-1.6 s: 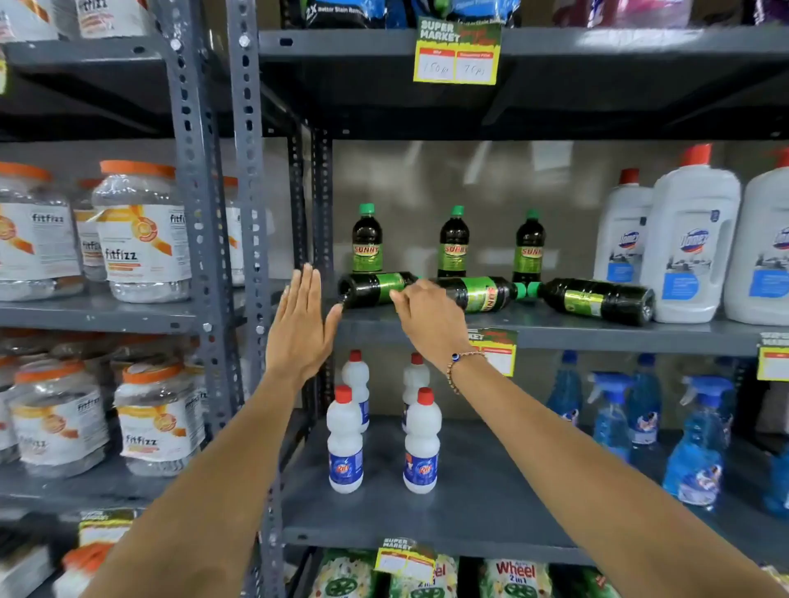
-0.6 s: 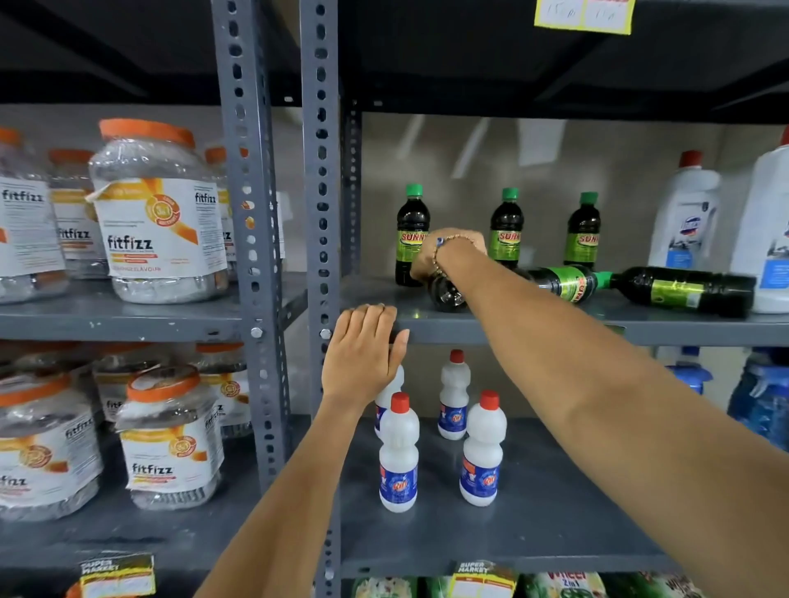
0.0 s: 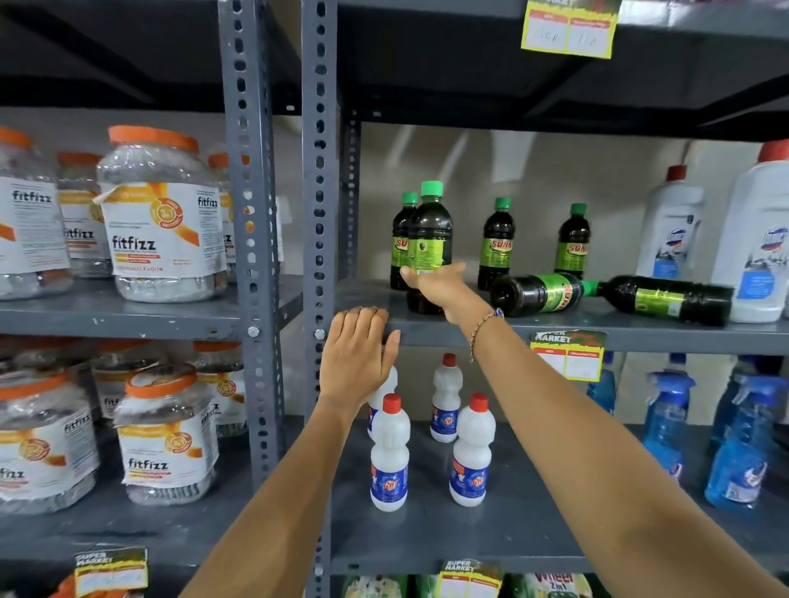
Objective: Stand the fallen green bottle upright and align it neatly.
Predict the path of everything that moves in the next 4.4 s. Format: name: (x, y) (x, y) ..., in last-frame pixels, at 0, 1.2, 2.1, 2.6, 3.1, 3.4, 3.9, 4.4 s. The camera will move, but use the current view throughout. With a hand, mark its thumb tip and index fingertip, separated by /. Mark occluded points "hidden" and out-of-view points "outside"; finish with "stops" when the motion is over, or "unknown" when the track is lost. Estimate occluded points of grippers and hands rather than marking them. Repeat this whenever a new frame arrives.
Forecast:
left hand: (389, 329)/(374, 318) (392, 331)/(376, 323) (392, 331)/(377, 322) (392, 332)/(377, 322) (393, 332)/(379, 323) (398, 294)/(382, 292) (400, 295)/(401, 287) (406, 301)/(398, 288)
right hand: (399, 270)/(446, 271) (402, 297)/(431, 279) (393, 296)/(433, 277) (391, 302)/(429, 279) (389, 300)/(432, 277) (410, 291)/(436, 280) (425, 290)/(432, 283) (425, 298)/(427, 289)

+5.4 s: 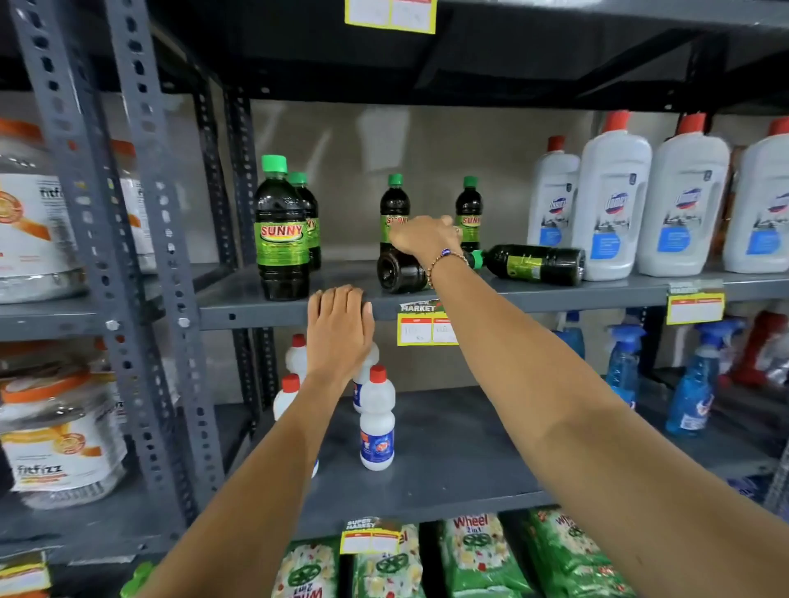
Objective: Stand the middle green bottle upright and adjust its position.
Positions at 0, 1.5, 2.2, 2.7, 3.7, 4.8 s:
dark Sunny bottle with green cap: (422, 268) (403, 227) stops
left hand: (363, 305)/(354, 300) (362, 304)/(352, 297) (362, 307)/(352, 295) (362, 309)/(351, 296) (363, 311)/(352, 297) (408, 262)/(397, 263)
right hand: (393, 234)/(426, 236) (386, 250)/(414, 233) (394, 273)/(416, 249) (394, 270)/(422, 245) (393, 274)/(411, 255) (421, 271)/(423, 259)

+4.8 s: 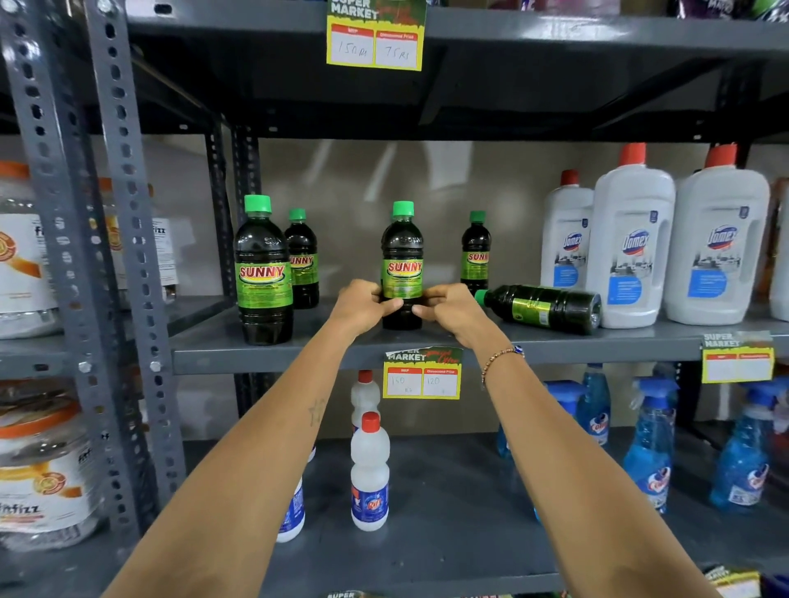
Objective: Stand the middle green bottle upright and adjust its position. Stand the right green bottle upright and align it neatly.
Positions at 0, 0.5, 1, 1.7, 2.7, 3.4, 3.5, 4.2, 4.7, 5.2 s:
dark Sunny bottle with green cap: (541, 308) (541, 308) (541, 308) (536, 305) (517, 266) (510, 267) (512, 266) (508, 266) stops
left hand: (400, 303)/(390, 303) (398, 309)/(384, 300) (383, 295)/(378, 311) (491, 347)/(469, 343) stops
right hand: (414, 313)/(418, 299) (412, 321)/(415, 304) (436, 311)/(440, 300) (529, 306)/(551, 284) (499, 297)/(527, 277) (495, 313)/(515, 286) (496, 315)/(514, 288) (494, 317)/(517, 291) stops

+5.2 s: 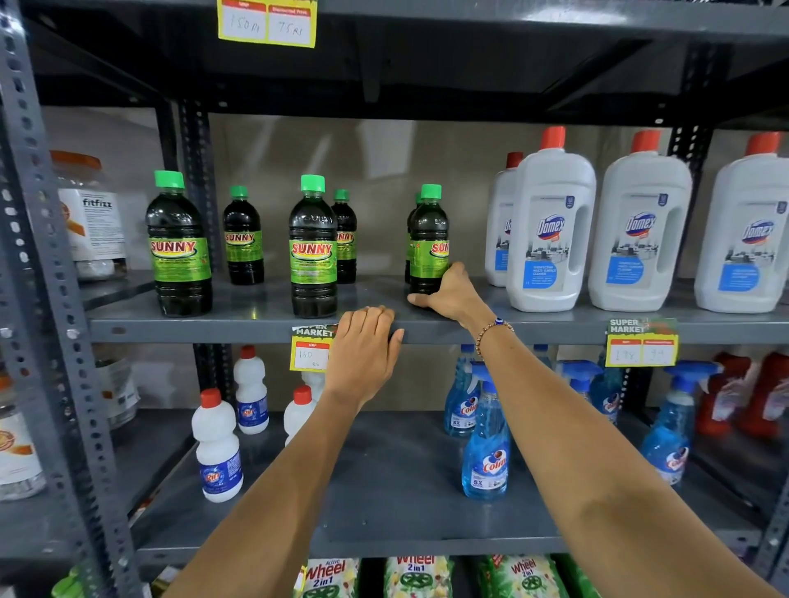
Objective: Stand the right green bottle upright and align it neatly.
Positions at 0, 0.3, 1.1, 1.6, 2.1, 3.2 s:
left hand: (395, 329)/(382, 318) (395, 328)/(383, 317) (401, 314)/(386, 321) (421, 295)/(411, 283) (427, 300)/(407, 280) (373, 263)/(355, 259)
right hand: (411, 299)/(447, 273) (412, 300)/(441, 277) (408, 301)/(445, 277) (434, 299)/(436, 284) (440, 303)/(443, 287) (396, 280)/(394, 273)

